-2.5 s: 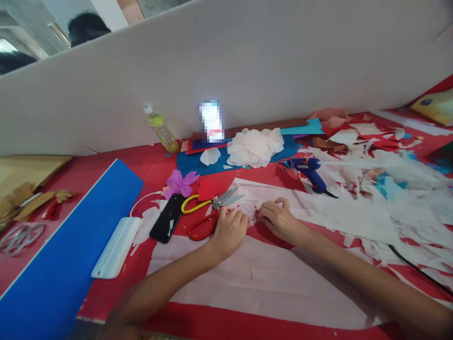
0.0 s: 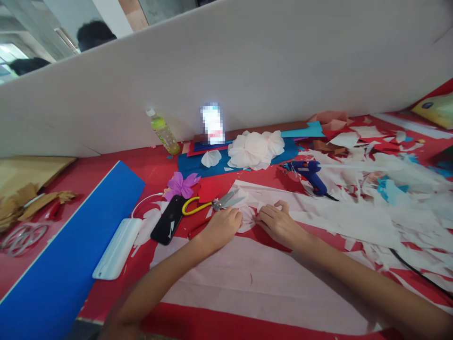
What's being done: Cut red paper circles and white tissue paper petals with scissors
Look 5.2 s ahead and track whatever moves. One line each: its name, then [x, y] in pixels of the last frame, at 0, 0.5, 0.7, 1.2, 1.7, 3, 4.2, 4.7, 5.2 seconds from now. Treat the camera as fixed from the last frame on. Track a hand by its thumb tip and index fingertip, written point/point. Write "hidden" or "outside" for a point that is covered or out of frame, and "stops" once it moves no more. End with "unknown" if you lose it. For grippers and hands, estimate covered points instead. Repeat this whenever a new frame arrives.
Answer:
left hand: [240, 221]/[237, 224] [227, 222]/[232, 225] [227, 222]/[230, 226] [244, 222]/[243, 222] [246, 223]/[242, 222] [238, 213]/[235, 214] [247, 225]/[235, 224] [251, 230]/[245, 230] [246, 219]/[240, 223]

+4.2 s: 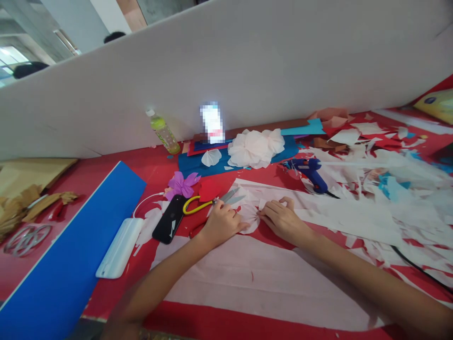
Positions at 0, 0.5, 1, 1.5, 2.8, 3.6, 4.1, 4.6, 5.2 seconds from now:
white tissue paper petal: [250, 218] [250, 216] [250, 223] [245, 237] [246, 236] [246, 238] [246, 238] [247, 239] [244, 241]
left hand: [248, 223]/[236, 222] [252, 229]/[246, 228] [246, 218]/[241, 222] [244, 220]/[244, 221] [243, 218]/[243, 220] [248, 221]/[246, 219] [246, 219]/[243, 219] [245, 218]/[240, 218] [250, 231]/[256, 224]
right hand: [262, 212]/[262, 218] [264, 212]/[262, 218] [262, 214]/[261, 220] [258, 224]/[259, 229] [258, 222]/[258, 228] [258, 224]/[259, 229] [257, 224]/[258, 229] [256, 223]/[257, 227] [264, 232]/[261, 233]

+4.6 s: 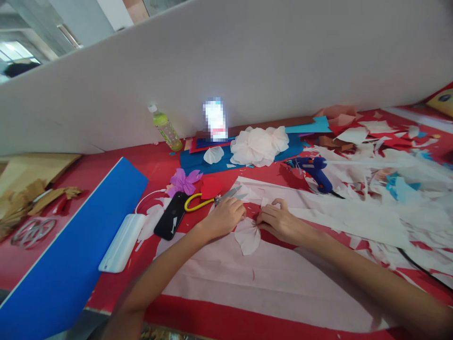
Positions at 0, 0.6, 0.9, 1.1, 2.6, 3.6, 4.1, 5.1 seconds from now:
white tissue paper petal: [248, 237] [245, 239] [244, 240] [244, 240] [246, 232] [245, 225] [244, 222] [245, 235]
left hand: [246, 216]/[241, 216] [251, 229]/[257, 223] [252, 230]/[258, 227] [251, 228]/[257, 227] [249, 216]/[252, 220] [245, 208]/[248, 211] [243, 203]/[247, 201] [252, 219]/[256, 208]
right hand: [257, 221]/[259, 225] [265, 230]/[262, 231] [266, 232]/[263, 234] [267, 232]/[262, 233] [254, 217]/[253, 222] [256, 214]/[259, 219] [256, 214]/[260, 221] [259, 215]/[257, 219]

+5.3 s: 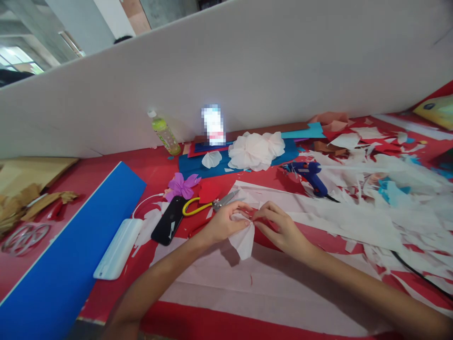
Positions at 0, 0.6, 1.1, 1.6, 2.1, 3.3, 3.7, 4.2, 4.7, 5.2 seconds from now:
left hand: [250, 223]/[253, 212] [251, 224]/[254, 212] [251, 224]/[254, 212] [246, 221]/[252, 212] [244, 217]/[251, 213] [241, 216]/[248, 210] [243, 219]/[249, 216] [242, 218]/[245, 221] [242, 216]/[244, 218] [247, 220]/[246, 221]

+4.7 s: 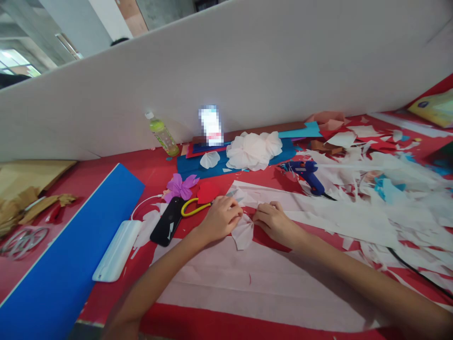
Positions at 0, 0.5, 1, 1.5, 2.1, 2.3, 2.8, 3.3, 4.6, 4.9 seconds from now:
white tissue paper petal: [243, 233] [243, 232] [242, 232] [242, 232] [241, 231] [242, 232] [249, 238] [248, 239] [238, 221] [238, 221]
left hand: [240, 216]/[242, 217] [245, 219]/[244, 220] [245, 219]/[243, 220] [242, 219]/[239, 217] [236, 214]/[233, 216] [236, 216]/[232, 218] [248, 223]/[246, 222] [245, 222]/[241, 223] [221, 197]/[227, 202] [214, 204]/[220, 208]
right hand: [257, 217]/[255, 225] [257, 218]/[254, 225] [256, 217]/[254, 224] [256, 216]/[254, 224] [256, 216]/[254, 225] [257, 216]/[254, 224] [258, 215]/[255, 224] [257, 217]/[256, 226] [269, 207]/[265, 213] [259, 238]/[258, 241]

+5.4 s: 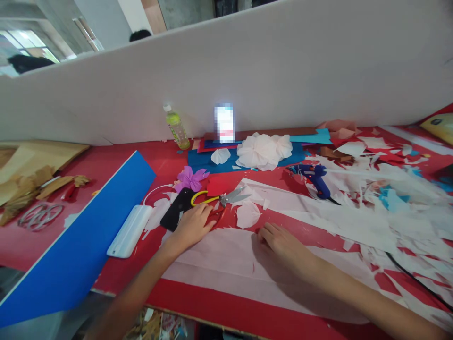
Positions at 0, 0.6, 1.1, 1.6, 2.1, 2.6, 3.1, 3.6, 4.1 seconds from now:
scissors with yellow and red handles: [223, 199] [222, 199] [213, 195] [207, 189] [200, 188] [198, 190] [200, 191] [208, 208] [206, 228]
wide white tissue paper sheet: [270, 271] [273, 268] [272, 260] [273, 258] [287, 250] [294, 247] [291, 261] [285, 263] [285, 263]
left hand: [213, 219]/[214, 209] [215, 214]/[211, 212] [206, 211]/[205, 210] [202, 204]/[200, 203] [197, 203]/[195, 203] [194, 203]/[192, 204] [197, 204]/[194, 204] [198, 222]/[198, 219] [190, 237]/[191, 236]
right hand: [263, 240]/[262, 244] [260, 247]/[258, 244] [270, 239]/[262, 231] [271, 238]/[264, 231] [286, 233]/[280, 223] [298, 240]/[288, 230] [293, 245]/[281, 237] [271, 191]/[270, 187] [262, 184]/[264, 184]

